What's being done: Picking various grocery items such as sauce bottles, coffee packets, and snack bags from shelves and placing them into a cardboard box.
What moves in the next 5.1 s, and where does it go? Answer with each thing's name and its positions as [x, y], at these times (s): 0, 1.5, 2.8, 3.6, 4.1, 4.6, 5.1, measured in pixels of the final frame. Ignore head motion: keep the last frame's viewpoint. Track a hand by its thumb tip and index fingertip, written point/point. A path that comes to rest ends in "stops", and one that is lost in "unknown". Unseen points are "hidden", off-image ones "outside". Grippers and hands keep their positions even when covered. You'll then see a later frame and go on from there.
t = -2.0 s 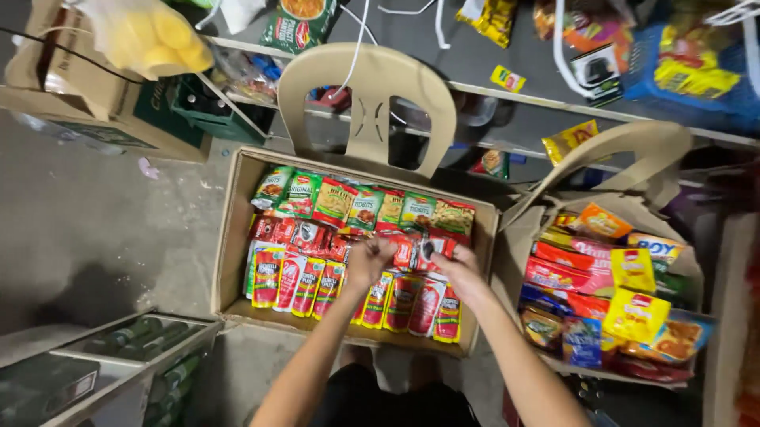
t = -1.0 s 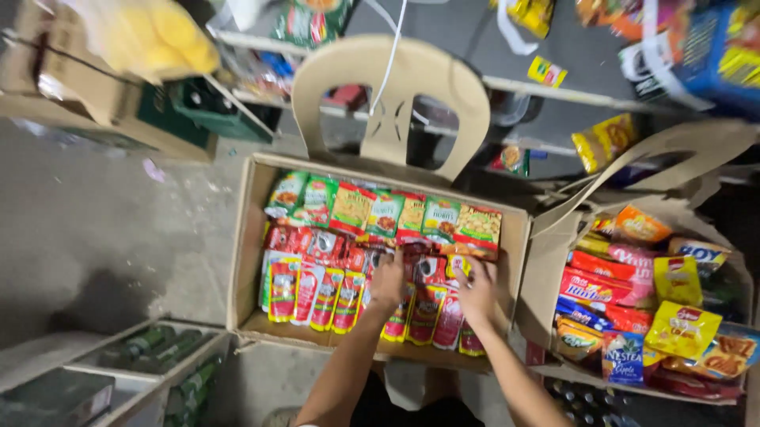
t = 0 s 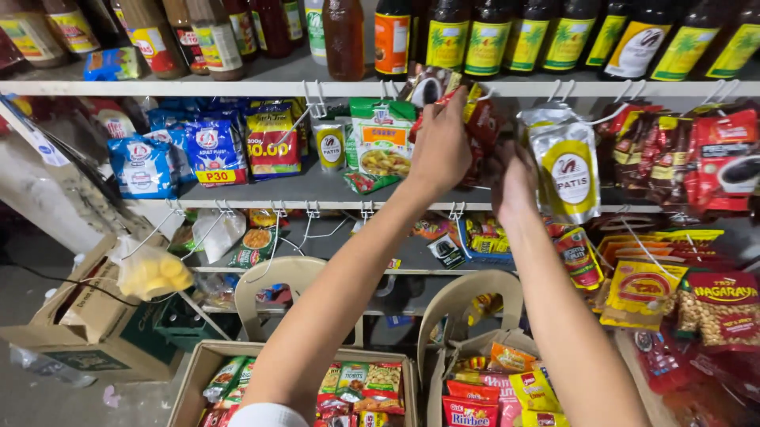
small red Nescafe sachet: [475, 119] [392, 360] [382, 419] stops
large red Nescafe pouch with yellow top: hidden hidden [490, 144] [481, 141] [508, 131] [427, 197] [292, 391]
left hand: [460, 130]/[465, 82] [371, 362]/[373, 345] [398, 341]/[399, 321] [480, 160]/[459, 144] [500, 152]/[482, 138] [419, 221]/[406, 185] [287, 403]/[281, 388]
right hand: [507, 142]/[504, 134] [408, 368]/[411, 346] [430, 333]/[435, 320] [507, 176]/[501, 175] [544, 171]/[538, 164] [460, 232]/[461, 213] [296, 398]/[291, 381]

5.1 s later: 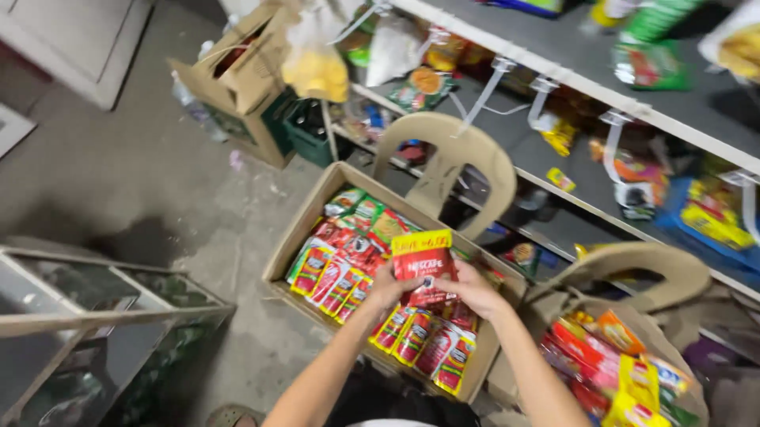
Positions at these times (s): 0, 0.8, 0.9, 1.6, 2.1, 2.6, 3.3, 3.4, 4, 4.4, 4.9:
large red Nescafe pouch with yellow top: [423, 266] [326, 241] [327, 240] [334, 229] stops
red Great Taste coffee sachet: hidden hidden hidden outside outside outside outside outside [409, 255] [371, 253] [365, 246]
left hand: [423, 279]/[416, 259] [331, 247]/[312, 249] [332, 248]/[311, 251] [462, 214]/[455, 193] outside outside outside outside [396, 254]/[392, 244] [367, 255]/[353, 243] [365, 252]/[356, 231]
right hand: [435, 280]/[431, 260] [345, 244]/[345, 233] [345, 244]/[344, 231] [469, 223]/[477, 209] outside outside outside outside [417, 255]/[428, 244] [386, 259]/[390, 243] [369, 256]/[372, 235]

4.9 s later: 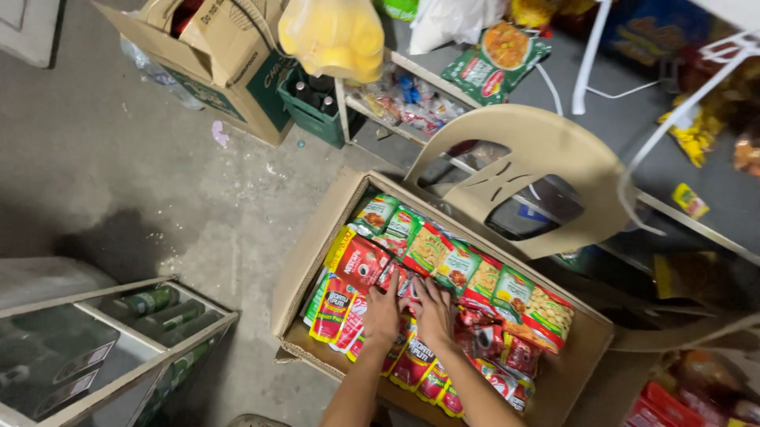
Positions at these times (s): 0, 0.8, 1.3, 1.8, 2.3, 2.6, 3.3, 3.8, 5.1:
red Great Taste coffee sachet: [405, 286] hidden hidden hidden hidden hidden [421, 268] stops
brown coffee sachet: hidden hidden hidden hidden hidden hidden [556, 355] [471, 321] hidden
left hand: [407, 299]/[393, 269] outside unknown
right hand: [412, 303]/[415, 275] outside unknown

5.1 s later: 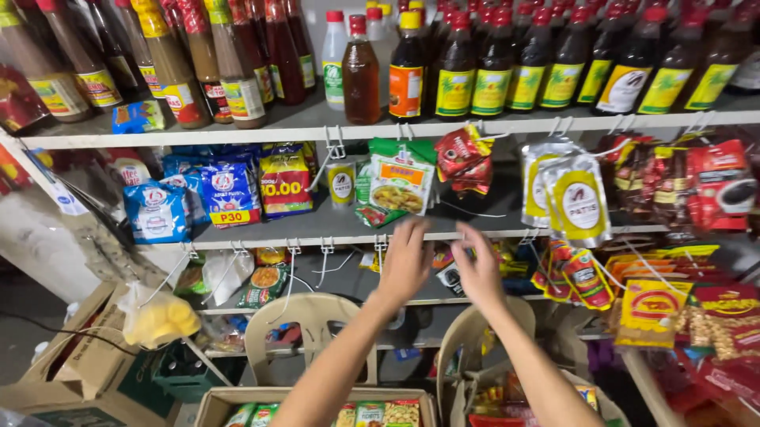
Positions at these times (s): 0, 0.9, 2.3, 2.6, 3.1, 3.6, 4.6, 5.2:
small red Nescafe sachet: [461, 149] [491, 150] [365, 399] outside outside outside hidden hidden
small red Nescafe sachet: [473, 178] [473, 178] [473, 178] [473, 178] [473, 178] [473, 178] [475, 152] [497, 180]
left hand: [428, 246]/[428, 223] [456, 167]/[467, 140] [358, 407]/[352, 407] outside outside [376, 377]/[366, 358] [470, 164]/[453, 143] [483, 168]/[461, 169]
right hand: [455, 246]/[460, 227] [481, 177]/[490, 157] [376, 405]/[375, 383] outside/[365, 425] outside [407, 353]/[412, 338] [485, 169]/[491, 150] [520, 188]/[525, 169]

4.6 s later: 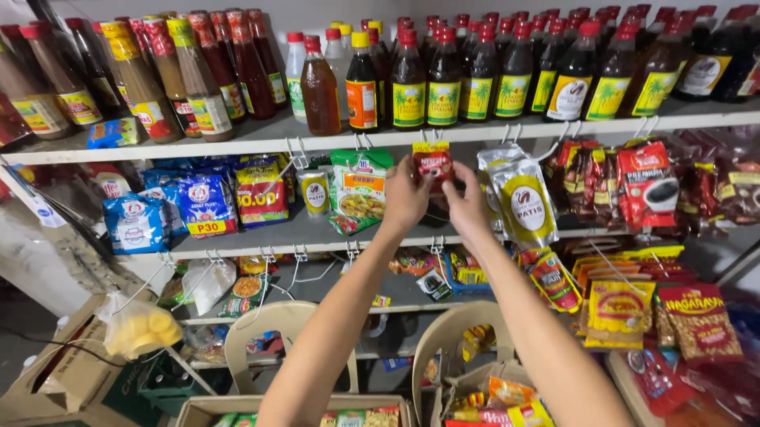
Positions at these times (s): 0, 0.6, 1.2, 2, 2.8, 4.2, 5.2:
small red Nescafe sachet: [432, 164] [440, 189] [377, 394] outside outside stops
brown coffee sachet: hidden hidden hidden hidden [437, 174] [427, 166] [406, 302]
left hand: [429, 176]/[412, 155] [423, 180]/[405, 182] [361, 390]/[359, 394] outside [382, 394]/[385, 391] [425, 171]/[402, 157] [397, 288]/[390, 289]
right hand: [444, 181]/[451, 162] [465, 201]/[469, 181] [392, 378]/[388, 378] outside [401, 387]/[399, 378] [439, 175]/[448, 163] [419, 297]/[414, 279]

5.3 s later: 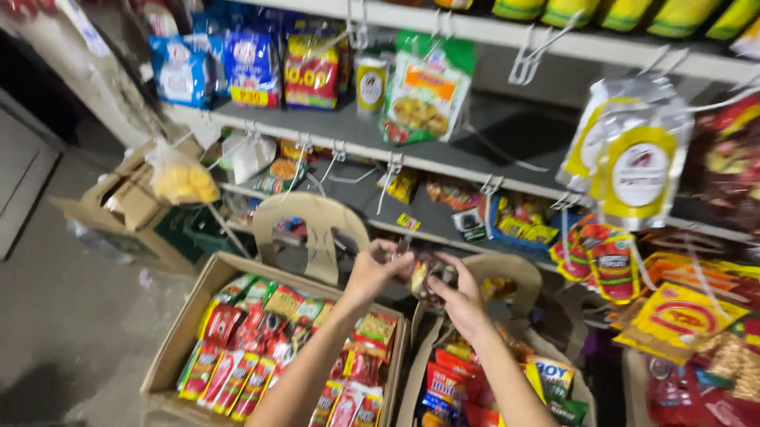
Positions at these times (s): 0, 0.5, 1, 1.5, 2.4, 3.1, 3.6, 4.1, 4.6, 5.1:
brown coffee sachet: [427, 274] [370, 343] [363, 362] [363, 361] hidden hidden hidden hidden [345, 362] hidden
green McCormick curry mix packet: [427, 89] [427, 89] [427, 89] [427, 89] [427, 89] [412, 107] [397, 119] [375, 167] [354, 296] [351, 343]
left hand: [409, 257]/[403, 252] [360, 336]/[358, 337] [359, 369]/[356, 350] [356, 360]/[351, 337] [380, 101]/[379, 97] [393, 117]/[374, 106] [374, 132]/[363, 96] [358, 152]/[361, 130] [346, 272]/[353, 280] [335, 332]/[336, 336]
right hand: [432, 282]/[435, 259] [382, 344]/[394, 329] [371, 372]/[383, 351] [373, 372]/[385, 353] [456, 131]/[471, 119] [438, 127]/[433, 126] [429, 145]/[423, 143] [411, 182]/[407, 183] [377, 301]/[375, 302] [370, 340]/[372, 340]

